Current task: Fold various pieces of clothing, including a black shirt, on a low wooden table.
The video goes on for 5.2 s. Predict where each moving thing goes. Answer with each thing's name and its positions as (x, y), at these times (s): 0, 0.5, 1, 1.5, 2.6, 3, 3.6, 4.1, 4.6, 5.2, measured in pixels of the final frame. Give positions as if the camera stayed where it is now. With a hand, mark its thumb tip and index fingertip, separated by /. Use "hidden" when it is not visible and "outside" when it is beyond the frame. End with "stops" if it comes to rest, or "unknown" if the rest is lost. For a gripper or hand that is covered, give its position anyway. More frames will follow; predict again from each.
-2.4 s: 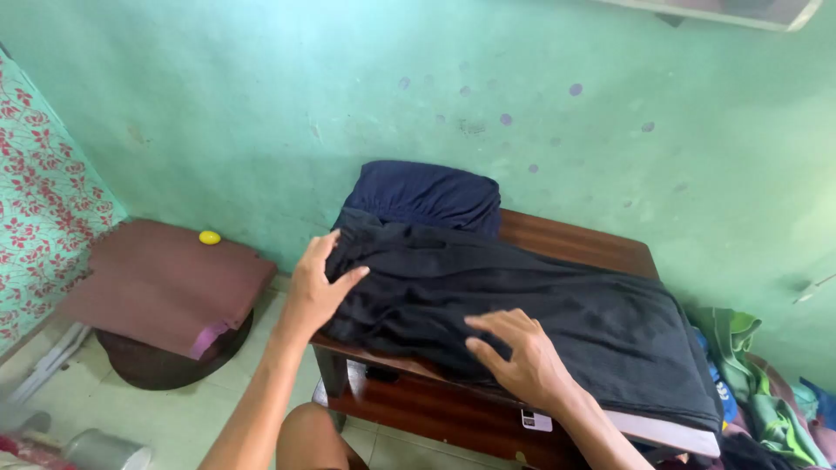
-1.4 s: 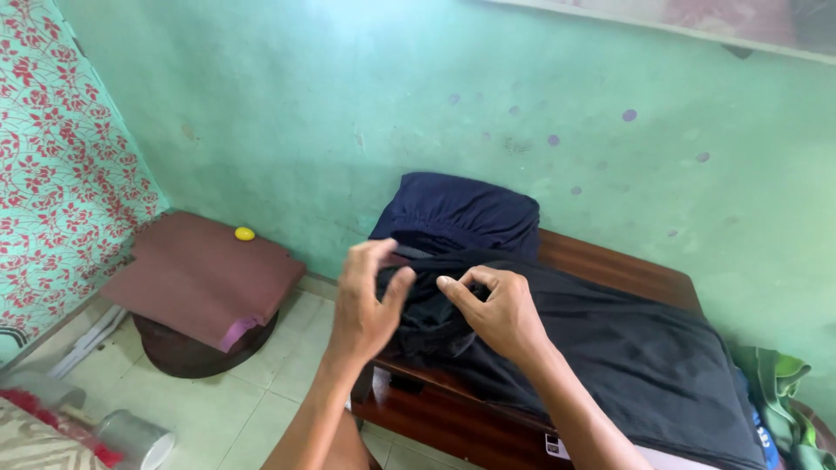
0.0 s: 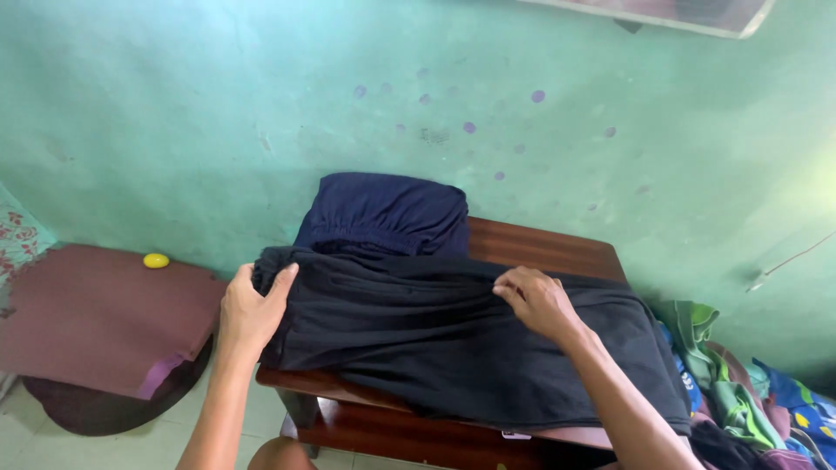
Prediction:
black pants with elastic waistband: (464, 333) (471, 329) (471, 336) (465, 330) (473, 343) (479, 346) (482, 343) (559, 359) (550, 361) (454, 354)
left hand: (293, 267)/(268, 271) (284, 260)/(269, 256) (275, 260)/(259, 250) (293, 259)/(268, 235) (279, 279)/(233, 262) (281, 291)/(226, 277) (277, 281)/(240, 244) (509, 331)/(478, 262) (405, 311)/(377, 313) (290, 288)/(255, 284)
right hand: (498, 292)/(499, 285) (509, 266)/(509, 258) (507, 277)/(508, 274) (506, 278)/(522, 271) (457, 436)/(449, 407) (442, 436)/(430, 409) (447, 376)/(453, 372) (526, 322)/(491, 325) (496, 358)/(512, 317) (496, 378)/(511, 339)

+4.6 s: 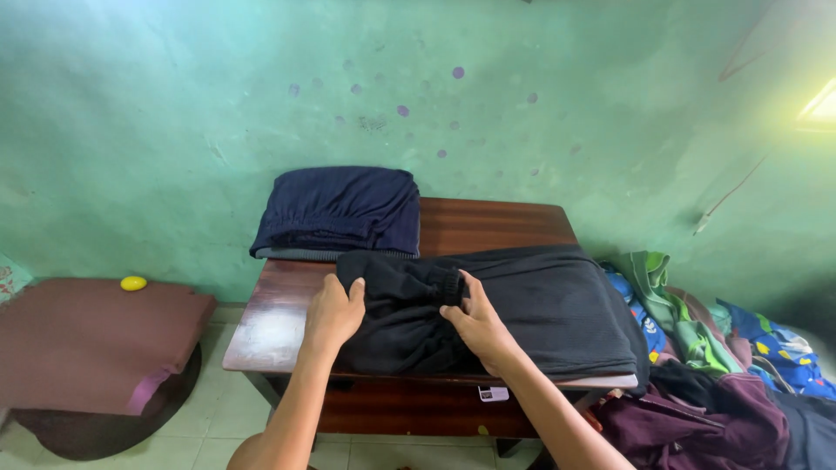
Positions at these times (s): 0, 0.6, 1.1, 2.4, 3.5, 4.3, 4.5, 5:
black pants with elastic waistband: (496, 307) (414, 317) (416, 328) (421, 314) (398, 312) (397, 315) (401, 316) (406, 308)
left hand: (362, 285)/(339, 292) (254, 282)/(223, 285) (323, 274)/(307, 267) (339, 244)/(324, 248) (364, 292)/(363, 279) (375, 284)/(364, 256) (377, 284)/(366, 254) (379, 275)/(368, 254)
right hand: (444, 310)/(459, 274) (451, 330)/(462, 295) (512, 252)/(513, 250) (450, 268)/(448, 255) (492, 303)/(494, 276) (524, 251)/(526, 233) (485, 285)/(492, 258) (494, 282)/(506, 248)

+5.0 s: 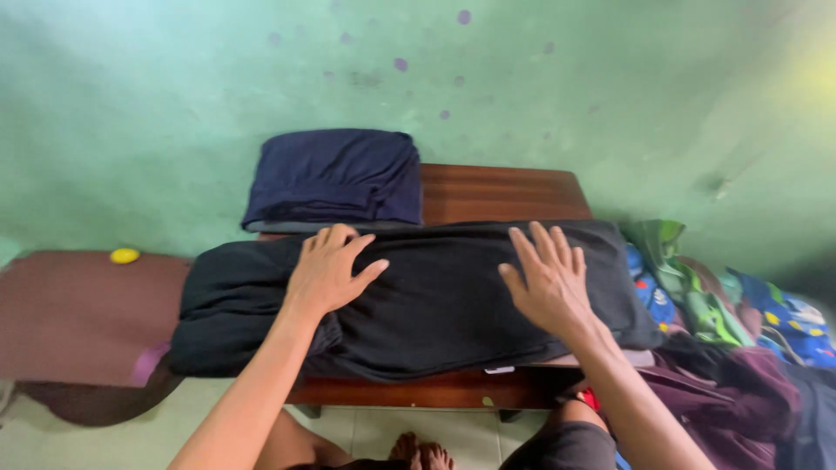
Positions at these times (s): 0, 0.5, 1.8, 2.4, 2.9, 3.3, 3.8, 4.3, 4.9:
black pants with elastic waistband: (411, 298) (449, 297) (492, 297) (485, 302) (478, 298) (519, 288) (518, 302) (511, 298) (520, 282)
left hand: (380, 261)/(369, 236) (224, 273)/(214, 304) (405, 267)/(381, 250) (407, 268)/(395, 247) (409, 307)/(389, 267) (467, 312)/(441, 281) (464, 271)/(453, 253) (472, 249)/(465, 253) (474, 336)/(465, 286)
right hand: (510, 269)/(525, 231) (368, 302)/(374, 262) (475, 295)/(512, 246) (512, 287)/(538, 257) (488, 307)/(507, 270) (547, 276)/(566, 233) (586, 316)/(601, 297) (573, 263)/(577, 264) (577, 357)/(606, 309)

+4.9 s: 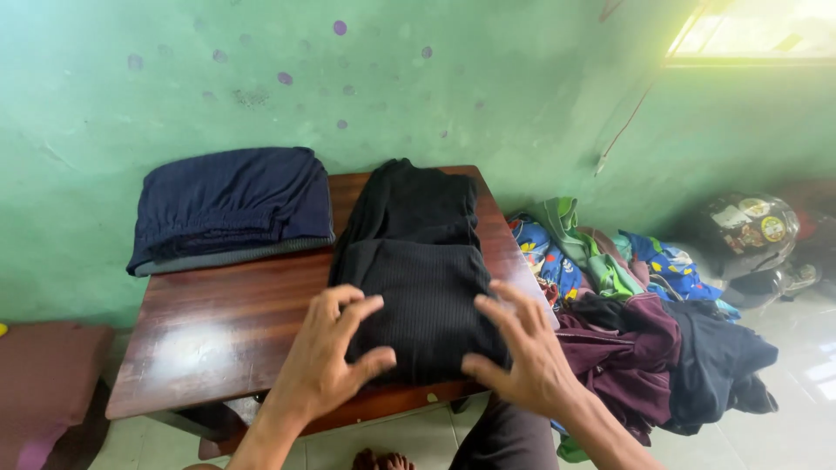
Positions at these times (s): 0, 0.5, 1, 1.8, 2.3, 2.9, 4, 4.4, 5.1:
black pants with elastic waistband: (418, 274) (422, 297) (427, 246) (412, 239) (408, 248) (417, 249) (416, 268) (411, 267) (418, 263)
left hand: (381, 335)/(369, 288) (354, 335)/(345, 301) (345, 165)/(342, 177) (344, 252)/(326, 247) (329, 258)/(328, 249) (333, 259)/(328, 249) (379, 195)/(366, 169) (396, 220)/(363, 206) (375, 333)/(364, 290)
right hand: (480, 333)/(496, 284) (526, 322)/(515, 312) (516, 199)/(520, 203) (477, 272)/(488, 281) (478, 281)/(485, 281) (512, 269)/(502, 273) (472, 195)/(471, 183) (433, 212)/(447, 193) (472, 321)/(453, 269)

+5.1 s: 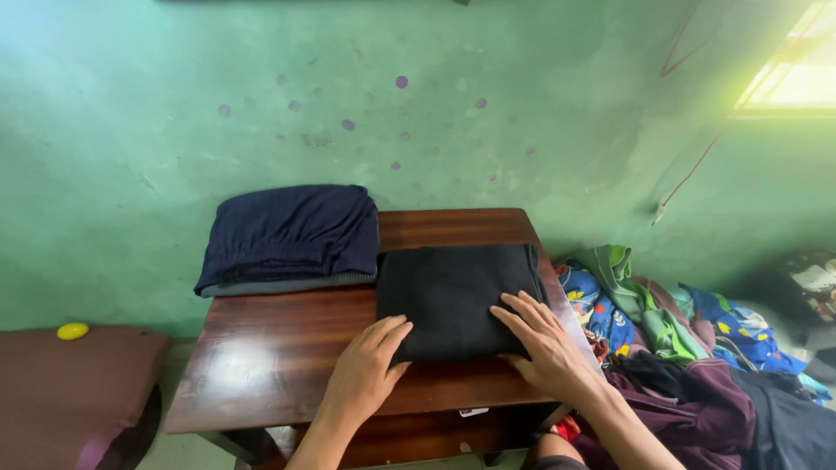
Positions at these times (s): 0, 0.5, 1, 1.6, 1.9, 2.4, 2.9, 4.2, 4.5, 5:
black pants with elastic waistband: (460, 300) (472, 295) (449, 282) (447, 303) (455, 290) (460, 297) (457, 291) (455, 301) stops
left hand: (412, 366)/(406, 322) (392, 208)/(384, 214) (389, 304)/(384, 306) (365, 277)/(365, 264) (378, 298)/(376, 284) (431, 332)/(395, 299) (397, 340)/(411, 302) (450, 281)/(423, 251) (405, 321)/(379, 293) (382, 321)/(375, 301)
right hand: (510, 364)/(494, 310) (530, 232)/(546, 193) (509, 295)/(511, 294) (528, 283)/(528, 272) (532, 325)/(533, 301) (530, 250)/(537, 261) (516, 344)/(512, 319) (479, 291)/(502, 261) (488, 297)/(508, 266) (420, 375)/(419, 302)

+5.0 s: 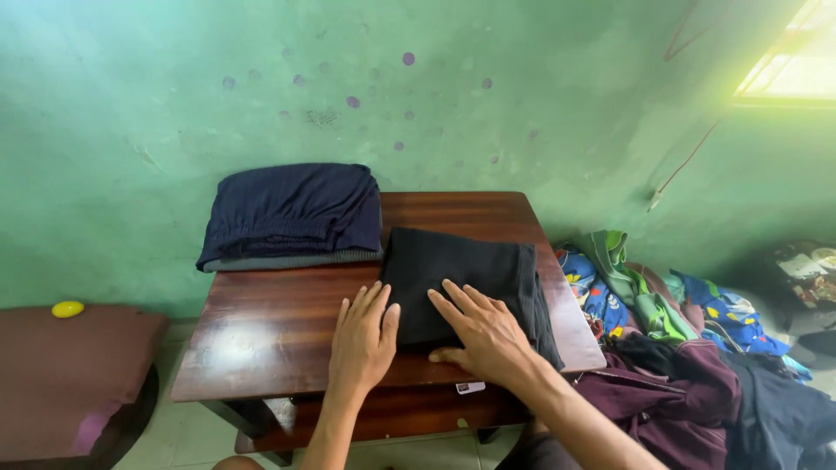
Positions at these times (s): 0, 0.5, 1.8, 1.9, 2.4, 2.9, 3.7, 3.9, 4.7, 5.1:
black pants with elastic waistband: (464, 287) (461, 261) (459, 296) (456, 293) (468, 290) (474, 298) stops
left hand: (395, 306)/(385, 286) (311, 287)/(332, 267) (487, 231)/(470, 225) (472, 220)/(457, 215) (453, 229)/(430, 216) (454, 277)/(432, 248) (466, 315)/(455, 286) (459, 317)/(446, 287) stops
right hand: (433, 359)/(432, 287) (495, 252)/(490, 203) (511, 300)/(512, 272) (515, 287)/(517, 260) (515, 293)/(532, 258) (497, 292)/(508, 257) (511, 295)/(519, 264) (511, 295)/(518, 266) (507, 292)/(512, 262) (509, 291)/(513, 261)

